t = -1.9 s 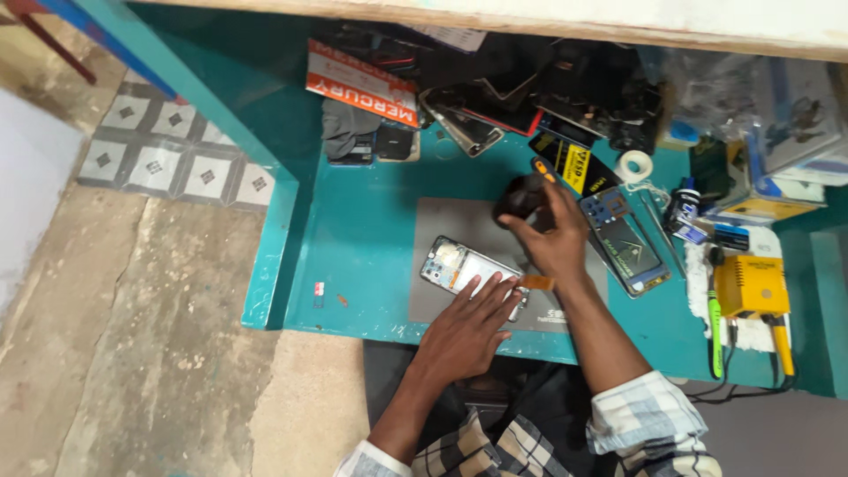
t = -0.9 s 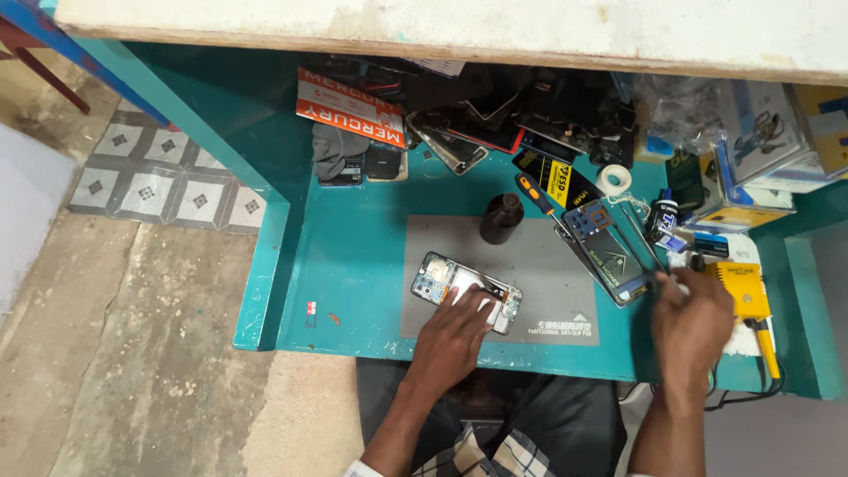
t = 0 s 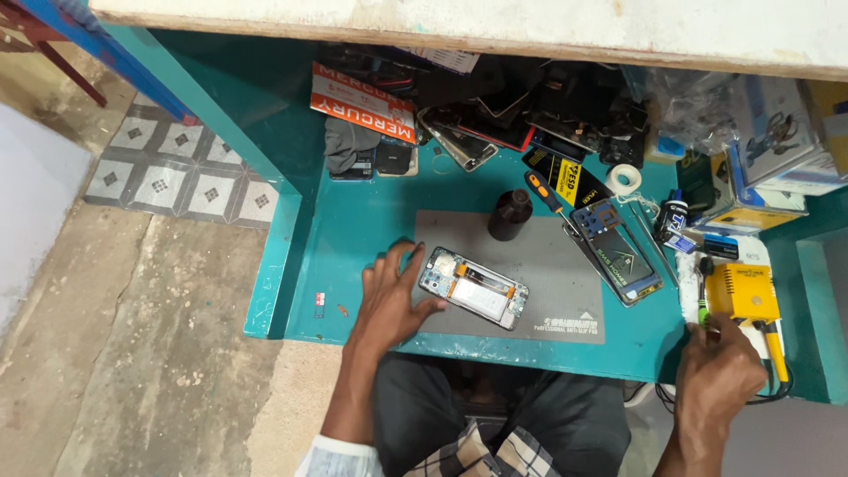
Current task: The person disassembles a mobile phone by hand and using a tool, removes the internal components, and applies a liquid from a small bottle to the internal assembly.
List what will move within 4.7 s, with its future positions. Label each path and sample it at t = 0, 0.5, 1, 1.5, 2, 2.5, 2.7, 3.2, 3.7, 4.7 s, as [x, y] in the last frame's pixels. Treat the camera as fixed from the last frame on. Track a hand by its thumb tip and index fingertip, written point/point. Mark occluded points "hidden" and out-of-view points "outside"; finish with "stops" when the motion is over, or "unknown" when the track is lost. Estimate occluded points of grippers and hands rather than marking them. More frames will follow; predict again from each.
opened smartphone with exposed circuit board: [473, 288] [473, 289] [476, 283] [466, 281] [456, 289] [451, 294] [452, 295] [450, 296] [451, 295] [450, 288]
green and black toothbrush: [704, 315] [721, 341] [577, 304] [516, 290] [487, 308] [502, 284] [493, 282] [496, 279] [496, 279] [504, 271]
left hand: [447, 312]/[421, 249] [440, 313]/[439, 247] [449, 302]/[440, 235] [431, 262]/[445, 254] [466, 283]/[451, 245] [458, 289]/[438, 243] [459, 290]/[440, 244] [460, 290]/[442, 247] [460, 288]/[440, 243] [460, 281]/[448, 240]
right hand: [701, 335]/[713, 322] [717, 363]/[732, 351] [554, 306]/[557, 284] [496, 291]/[503, 268] [459, 314]/[490, 285] [503, 290]/[498, 285] [511, 296]/[487, 265] [467, 270]/[486, 280] [465, 277]/[494, 286] [463, 269]/[493, 273]

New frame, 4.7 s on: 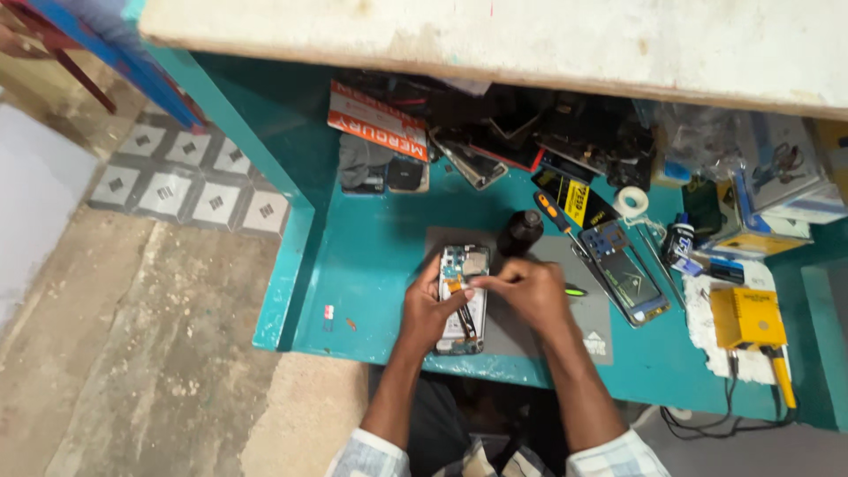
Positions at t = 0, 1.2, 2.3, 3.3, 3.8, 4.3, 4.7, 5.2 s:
right hand: [475, 281]/[505, 286] [485, 280]/[510, 288] [487, 279]/[507, 283] [489, 279]/[516, 288] [488, 268]/[518, 282] [508, 276]/[513, 279] [489, 279]/[493, 269] [489, 272]/[490, 264]

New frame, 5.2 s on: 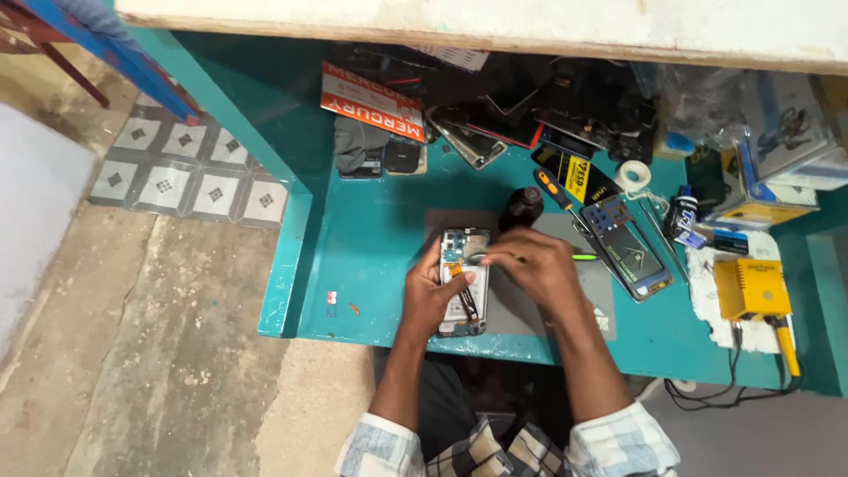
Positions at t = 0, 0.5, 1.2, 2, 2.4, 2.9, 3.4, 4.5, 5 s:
green and black toothbrush: [534, 257] [537, 256] [570, 264] [526, 269] [538, 274] [533, 275] [572, 282] stops
right hand: [487, 257]/[488, 249] [497, 250]/[494, 243] [525, 259]/[527, 250] [478, 262]/[478, 251] [488, 262]/[487, 254] [483, 266]/[484, 256] [520, 261]/[524, 249] [490, 277]/[487, 263] [468, 266]/[465, 259]

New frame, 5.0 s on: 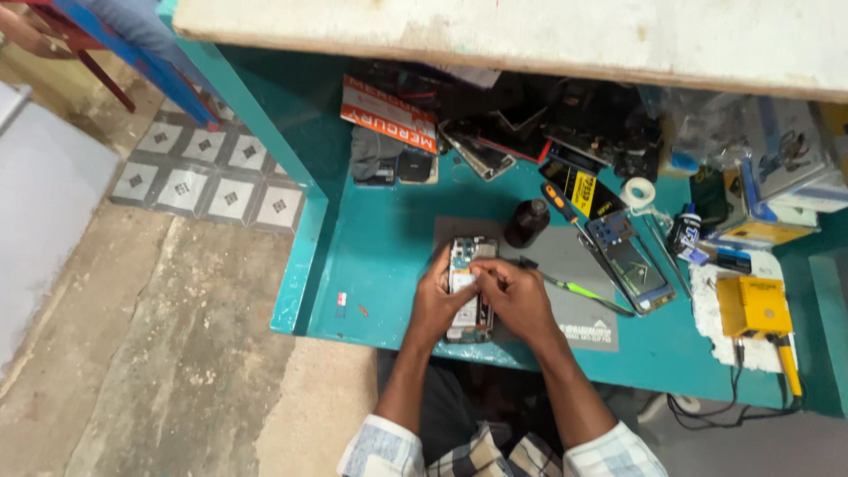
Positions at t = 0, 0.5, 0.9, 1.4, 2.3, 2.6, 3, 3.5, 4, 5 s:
small dark brown bottle: [527, 223] [527, 223] [527, 223] [527, 223] [523, 231] [512, 238] [512, 240] [511, 241] [512, 240] [541, 229]
left hand: [481, 283]/[463, 242] [481, 283]/[463, 238] [476, 283]/[461, 238] [467, 272]/[460, 239] stops
right hand: [476, 272]/[473, 265] [470, 274]/[474, 271] [467, 287]/[463, 271] [540, 240]/[558, 220] [533, 242]/[514, 221] [513, 239]/[499, 235] [504, 244]/[494, 238] [502, 245]/[491, 239] [500, 246]/[491, 240] [514, 239]/[555, 208]

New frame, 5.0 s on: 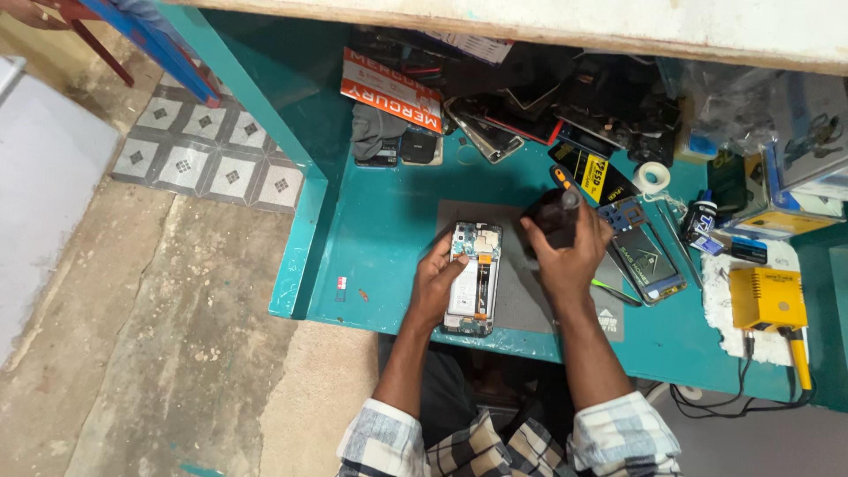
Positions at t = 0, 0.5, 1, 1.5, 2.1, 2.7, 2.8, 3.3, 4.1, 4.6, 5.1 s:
small dark brown bottle: [553, 217] [532, 211] stops
green and black toothbrush: [594, 282] [594, 282] [553, 277] [528, 250] [527, 263] [526, 260] [529, 261] [533, 266] [539, 261] [548, 269] [538, 273]
right hand: [523, 226]/[568, 193] [544, 232]/[570, 194] [517, 266]/[512, 248] [481, 249]/[483, 239] [477, 255]/[482, 249] [483, 246]/[484, 240] [492, 244]/[491, 240] [491, 249]/[489, 243] [491, 247]/[493, 242] [498, 252]/[504, 245] [507, 249]/[508, 237]

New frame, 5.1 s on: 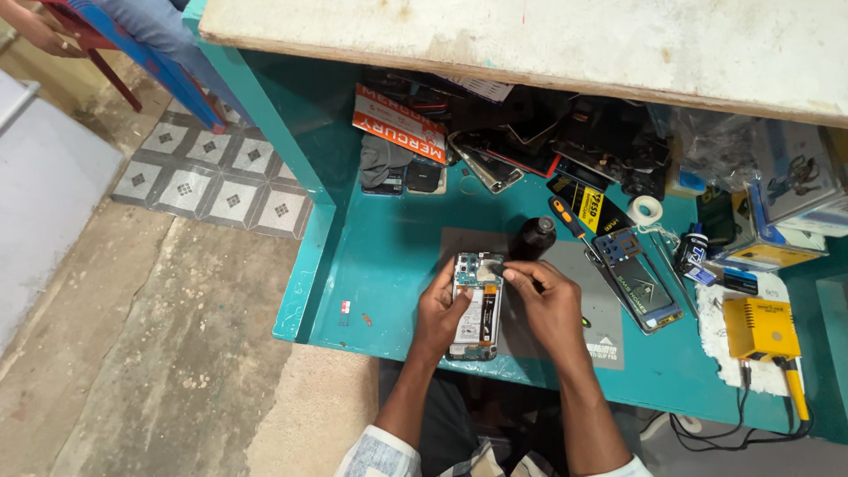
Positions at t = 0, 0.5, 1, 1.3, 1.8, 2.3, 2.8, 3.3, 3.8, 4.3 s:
green and black toothbrush: [541, 294] [532, 304] [541, 296] [533, 290] [529, 284] [536, 287] [529, 290] [533, 290] [521, 285] [526, 287]
left hand: [471, 291]/[459, 255] [479, 292]/[461, 250] [500, 320]/[465, 246] [504, 327]/[459, 244] [491, 307]/[459, 241] [486, 305]/[450, 242] [484, 306]/[456, 240] [490, 308]/[457, 241] stops
right hand: [506, 274]/[507, 264] [504, 297]/[500, 282] [504, 279]/[503, 269] [485, 281]/[485, 268] [479, 278]/[484, 272] [484, 276]/[500, 270] [470, 279]/[502, 276] [481, 283]/[518, 293] [464, 289]/[510, 284] [465, 289]/[514, 274]

